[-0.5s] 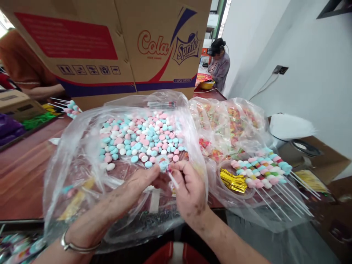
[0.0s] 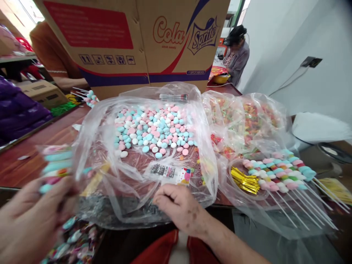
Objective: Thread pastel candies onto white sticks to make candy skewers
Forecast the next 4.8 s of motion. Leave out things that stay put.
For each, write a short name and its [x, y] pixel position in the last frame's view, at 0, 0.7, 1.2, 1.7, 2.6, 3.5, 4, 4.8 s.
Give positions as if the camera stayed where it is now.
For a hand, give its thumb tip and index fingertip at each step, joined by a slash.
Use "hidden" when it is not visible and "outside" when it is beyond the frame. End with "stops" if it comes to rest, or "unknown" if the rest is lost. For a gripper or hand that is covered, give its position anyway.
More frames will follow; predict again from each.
clear printed candy wrapper: [168, 173] [174, 176] [177, 175] [180, 174] [204, 172] [196, 173] [185, 174] [184, 175]
pastel candy skewer on white stick: hidden hidden hidden hidden hidden [280, 166] [228, 178] [217, 181]
right hand: [157, 200]/[158, 209] [198, 183]/[193, 187] [201, 183]/[196, 186] [191, 174]/[192, 163] [238, 171]/[231, 177] [305, 194]/[298, 185] [266, 191]/[256, 185] [254, 189]/[245, 187]

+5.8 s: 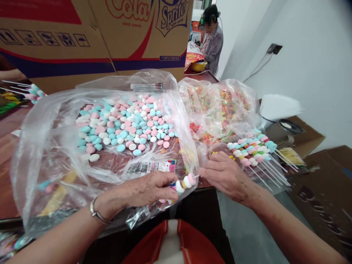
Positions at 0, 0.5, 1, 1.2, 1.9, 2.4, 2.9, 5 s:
clear printed candy wrapper: [151, 207] [143, 221] [139, 220] [135, 218] [151, 205] [162, 198] [160, 194] hidden
pastel candy skewer on white stick: [179, 187] [175, 194] [173, 194] [172, 194] [174, 187] [166, 196] [162, 191] hidden
left hand: [181, 197]/[179, 198] [179, 228]/[182, 198] [173, 237]/[177, 204] [168, 243]/[174, 208] [180, 205]/[182, 185] [185, 184]/[181, 190] [179, 160]/[179, 176] [178, 178]/[185, 181]
right hand: [204, 175]/[200, 177] [197, 179]/[195, 181] [196, 176]/[194, 178] [197, 175]/[193, 174] [198, 178]/[199, 186] [186, 177]/[189, 182] [181, 165]/[172, 154] [182, 178]/[186, 180]

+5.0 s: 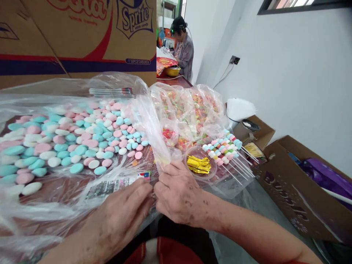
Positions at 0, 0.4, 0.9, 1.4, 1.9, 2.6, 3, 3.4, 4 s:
clear printed candy wrapper: hidden [139, 187] [131, 209] [135, 210] [134, 212] [134, 212] [139, 209] stops
pastel candy skewer on white stick: hidden [139, 185] [133, 205] [137, 206] [136, 208] [136, 208] [141, 206] stops
left hand: [148, 199]/[156, 199] [145, 188]/[139, 200] [148, 182]/[148, 193] [152, 185]/[149, 196] [151, 186]/[148, 196] [152, 185]/[148, 195] [157, 182]/[156, 194] stops
right hand: [152, 198]/[158, 197] [198, 158]/[194, 161] [195, 155]/[193, 158] [200, 161]/[199, 165] [200, 160]/[198, 163] [202, 157]/[201, 156] [205, 157]/[199, 159] [204, 155]/[202, 161] [195, 158]/[196, 163]

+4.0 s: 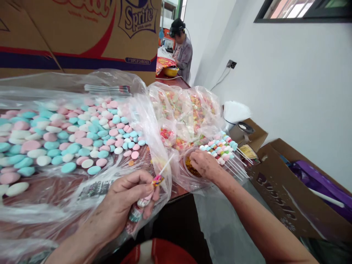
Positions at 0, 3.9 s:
left hand: [155, 183]/[154, 194] [1, 260]/[17, 236]
right hand: [192, 159]/[193, 164] [141, 174]/[134, 176]

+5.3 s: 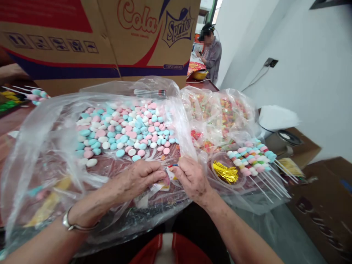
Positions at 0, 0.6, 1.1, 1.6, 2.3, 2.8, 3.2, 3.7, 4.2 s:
clear printed candy wrapper: [162, 180] [176, 174] [181, 175] [172, 174] [169, 182] [167, 195] [165, 206] [170, 221] [166, 248]
pastel candy skewer on white stick: hidden hidden [256, 164] [211, 172] [200, 182] [189, 185] [187, 187] [186, 202] [182, 231]
left hand: [164, 174]/[154, 185] [167, 181]/[174, 180] [174, 178]/[177, 181] [167, 177]/[169, 186] [166, 180]/[159, 190] unknown
right hand: [173, 167]/[180, 179] [248, 156]/[243, 155] [269, 177]/[264, 176] [248, 183]/[238, 178] [239, 183]/[230, 181] [222, 181]/[216, 180] [215, 177]/[213, 180] [212, 184]/[220, 192] [209, 197]/[211, 208]

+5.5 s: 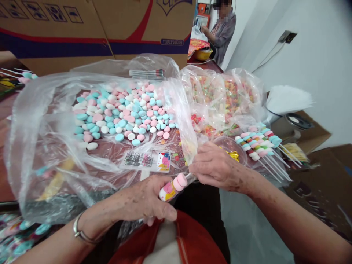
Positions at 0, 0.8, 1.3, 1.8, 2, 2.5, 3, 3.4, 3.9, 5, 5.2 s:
clear printed candy wrapper: [159, 198] [161, 195] [168, 193] [155, 208] [150, 210] [151, 198] [150, 175] [145, 195] [135, 212] [120, 183] [120, 189]
pastel candy skewer on white stick: [168, 191] [168, 187] [171, 190] [159, 203] [154, 205] [152, 197] [152, 174] [148, 191] [140, 207] [122, 181] [123, 185]
left hand: [180, 218]/[180, 197] [183, 211]/[177, 195] [184, 205]/[181, 191] [174, 174]/[176, 201] [172, 176]/[174, 191] [161, 174]/[154, 190] [156, 165]/[157, 169] [154, 172]/[155, 180] [161, 187]/[166, 200] [130, 171]/[127, 180] [132, 167]/[127, 179]
right hand: [193, 174]/[195, 177] [187, 176]/[189, 178] [179, 185]/[186, 188] [186, 167]/[184, 175] [188, 166]/[178, 174] [168, 178]/[158, 179] [155, 169]/[158, 177] [161, 172]/[156, 168] [168, 177]/[165, 188] [204, 128]/[200, 127] [226, 139]/[224, 144]

